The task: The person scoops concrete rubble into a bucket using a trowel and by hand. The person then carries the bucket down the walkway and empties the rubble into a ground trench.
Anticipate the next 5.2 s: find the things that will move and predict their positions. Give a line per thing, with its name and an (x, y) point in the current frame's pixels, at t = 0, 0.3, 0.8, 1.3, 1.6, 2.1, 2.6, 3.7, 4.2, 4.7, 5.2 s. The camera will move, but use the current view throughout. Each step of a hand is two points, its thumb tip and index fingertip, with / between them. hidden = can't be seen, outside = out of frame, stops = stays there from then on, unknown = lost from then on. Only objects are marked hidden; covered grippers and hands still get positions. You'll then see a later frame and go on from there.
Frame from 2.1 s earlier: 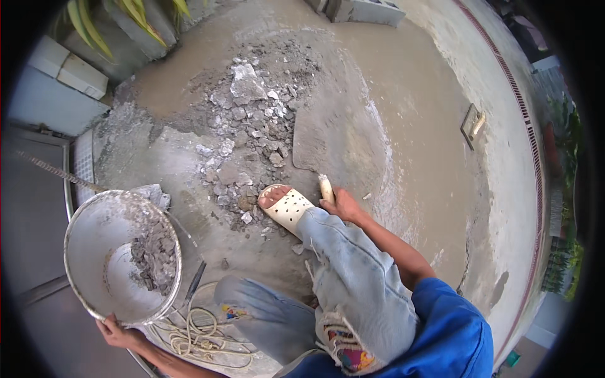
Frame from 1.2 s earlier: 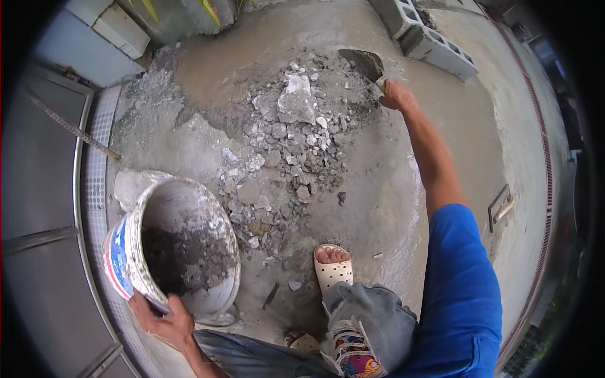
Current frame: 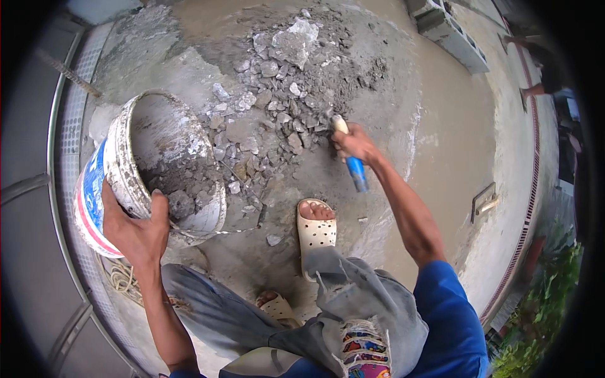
white bucket with blue and red label: (151, 177) (135, 181) (145, 173) (142, 156) (141, 156) (155, 162) (158, 159) (153, 162) (133, 178) (116, 197) (121, 180)
trowel with blue handle: (337, 118) (332, 133) (221, 153) (382, 25) (353, 21) (345, 100) (383, 55) (417, 99) (334, 120) (273, 139) (386, 80)
large flat concrete chunk: (295, 43) (295, 43) (295, 43) (295, 43) (295, 43) (267, 73) stops
pile of concrete rubble: (284, 109) (286, 105) (287, 105) (279, 84) (279, 84) (296, 105) (289, 115) (289, 115) (274, 128) (245, 136) (257, 124)
left hand: (151, 190)/(108, 171) (178, 214)/(107, 161) (174, 215)/(113, 163) (173, 213)/(116, 171) (172, 214)/(118, 171) (169, 209)/(115, 169) (170, 212)/(116, 172) (168, 205)/(119, 164) (170, 202)/(121, 161) stops
right hand: (341, 138)/(345, 142) (334, 153)/(337, 155) (272, 194)/(270, 168) (394, 39)/(398, 33) (377, 42)/(377, 37) (373, 131)/(372, 115) (389, 79)/(391, 77) (424, 119)/(427, 117) (343, 142)/(346, 138) (304, 187)/(307, 168) (405, 102)/(409, 94)

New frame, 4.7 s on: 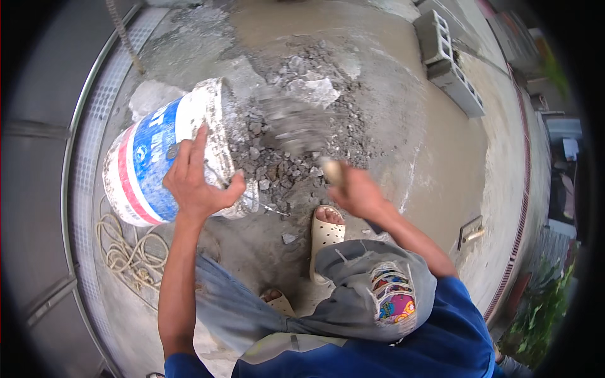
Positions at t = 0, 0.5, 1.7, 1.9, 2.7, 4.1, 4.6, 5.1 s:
white bucket with blue and red label: (178, 156) (191, 142) (177, 151) (178, 151) (200, 126) (182, 138) (177, 147) (185, 149)
trowel with blue handle: (312, 146) (397, 115) (287, 157) (249, 163) (334, 46) (362, 90) (350, 130) (312, 166)
large flat concrete chunk: (312, 92) (312, 92) (282, 108) (265, 113) (268, 121) (268, 121) (268, 121) (263, 122)
pile of concrete rubble: (298, 137) (316, 128) (294, 140) (304, 132) (305, 132) (305, 132) (297, 146) (304, 144)
right hand: (332, 188)/(335, 174) (411, 135)/(415, 129) (317, 179)/(316, 167) (271, 178)/(266, 165) (356, 61)/(352, 54) (388, 111)/(385, 101) (359, 140)/(358, 134) (312, 189)/(325, 175)

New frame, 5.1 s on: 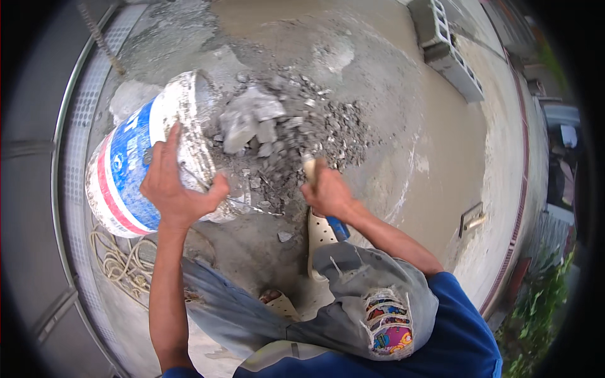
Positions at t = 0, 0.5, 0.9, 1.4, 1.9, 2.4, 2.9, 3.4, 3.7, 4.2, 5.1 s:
white bucket with blue and red label: (159, 156) (198, 161) (190, 154) (159, 159) (168, 147) (177, 140) (176, 153) (180, 150) (177, 148) (157, 160) (153, 175)
trowel with blue handle: (304, 159) (275, 149) (377, 165) (310, 154) (301, 62) (276, 88) (330, 63) (365, 106) (387, 117) (333, 151) (381, 196)
large flat concrete chunk: (248, 115) (206, 136) (206, 136) (206, 136) (206, 136) (206, 136) (206, 136) (206, 136) (206, 136) hidden hidden
pile of concrete rubble: (293, 137) (301, 141) (301, 141) (281, 139) (278, 130) (285, 133) (294, 137) (294, 137) (294, 137) (273, 147) (279, 170)
left hand: (212, 170)/(179, 119) (198, 168)/(172, 124) (209, 169)/(179, 123) (211, 167)/(177, 120) (211, 171)/(176, 122) (211, 174)/(173, 138) (206, 187)/(169, 158) (204, 177)/(171, 146) (208, 172)/(174, 142) (210, 168)/(177, 138) (221, 151)/(169, 106)
right hand: (305, 184)/(319, 168) (322, 195)/(321, 177) (384, 188)/(388, 186) (316, 188)/(321, 178) (326, 91)/(323, 83) (296, 90)/(293, 87) (357, 87)/(354, 81) (392, 127)/(390, 119) (398, 131)/(400, 126) (336, 168)/(339, 164) (375, 226)/(379, 225)

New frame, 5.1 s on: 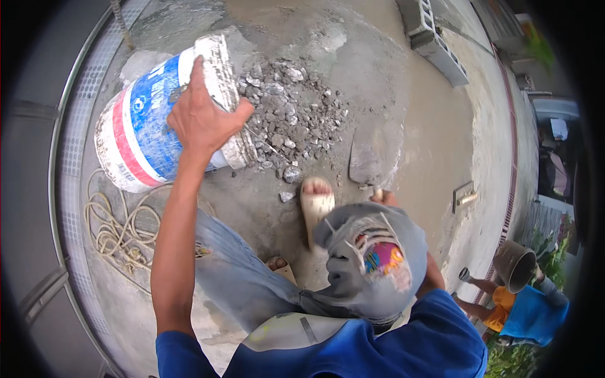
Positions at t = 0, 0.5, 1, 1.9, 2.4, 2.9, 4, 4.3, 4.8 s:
white bucket with blue and red label: (172, 115) (171, 121) (191, 114) (171, 112) (177, 116) (193, 119) (94, 205) (98, 183) (128, 185)
trowel with blue handle: (373, 165) (303, 142) (292, 95) (293, 112) (236, 126) (328, 149) (380, 186) (381, 131) (395, 126)
pile of concrete rubble: (288, 113) (279, 116) (279, 119) (263, 122) (278, 114) (273, 142) stops
left hand: (238, 97)/(196, 56) (235, 105)/(197, 61) (227, 116)/(210, 74) (231, 117)/(209, 78) (235, 112)/(208, 75) (222, 112)/(166, 95) (76, 253)/(79, 248) (84, 245)/(89, 237) (131, 261)/(134, 253)
right hand: (369, 193)/(373, 193) (303, 161)/(309, 157) (327, 136)/(324, 120) (301, 123)/(304, 117) (260, 147)/(251, 129) (334, 184)/(337, 170) (392, 218)/(399, 213) (394, 165)/(400, 160) (378, 142)/(386, 141)

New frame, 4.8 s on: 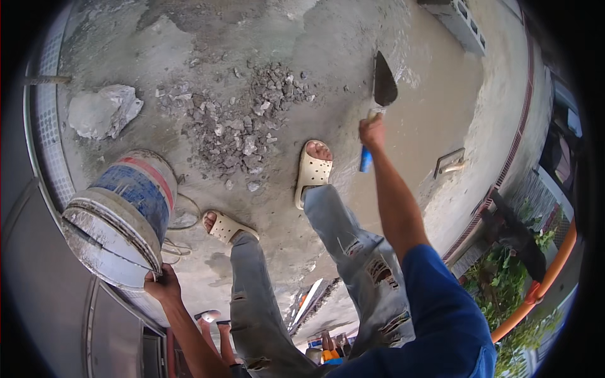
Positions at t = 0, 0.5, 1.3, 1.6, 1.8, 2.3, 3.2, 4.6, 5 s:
trowel with blue handle: (380, 99) (276, 139) (252, 96) (335, 39) (296, 88) (287, 146) (163, 312) (296, 18) (273, 137)
pile of concrete rubble: (241, 118) (231, 122) (230, 138) (227, 122) (237, 120) (238, 123) (260, 121) (260, 121) (254, 123)
left hand: (145, 269)/(145, 262) (154, 270)/(165, 254) (195, 164)/(187, 167) (209, 138)/(178, 139) (227, 129)/(187, 124) (250, 124)/(214, 121) (145, 295)/(145, 290) (242, 152)/(204, 165) (242, 137)/(209, 144)
right hand: (356, 117)/(367, 114) (279, 179)/(291, 158) (294, 99)/(280, 90) (357, 68)/(351, 58) (316, 106)/(310, 97) (300, 161)/(298, 153) (223, 362)/(209, 333) (323, 37)/(321, 32) (284, 143)/(279, 134)

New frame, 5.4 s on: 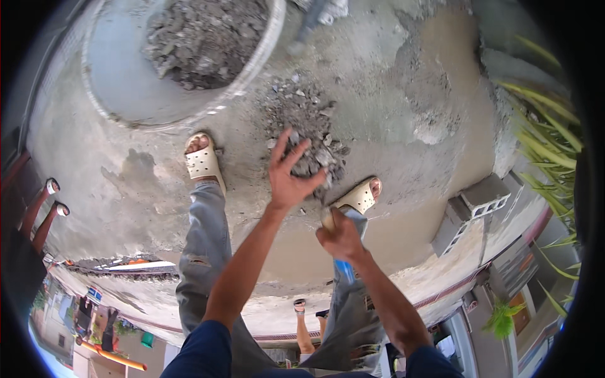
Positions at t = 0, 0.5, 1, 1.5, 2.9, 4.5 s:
trowel with blue handle: (323, 203) (226, 228) (370, 171) (375, 93) (354, 162) (325, 246)
pile of concrete rubble: (307, 142) (246, 109) (297, 180) (297, 180) (307, 149) (395, 243)
left hand: (323, 168)/(310, 139) (238, 121)/(198, 41) (110, 77)/(146, 53) (213, 133)/(194, 142) (303, 147)/(269, 117) (146, 141)/(156, 121)
right hand: (323, 227)/(328, 218) (211, 293)/(220, 266) (367, 276)/(379, 230) (358, 116)/(371, 108) (358, 181)/(358, 176) (289, 320)/(288, 274)

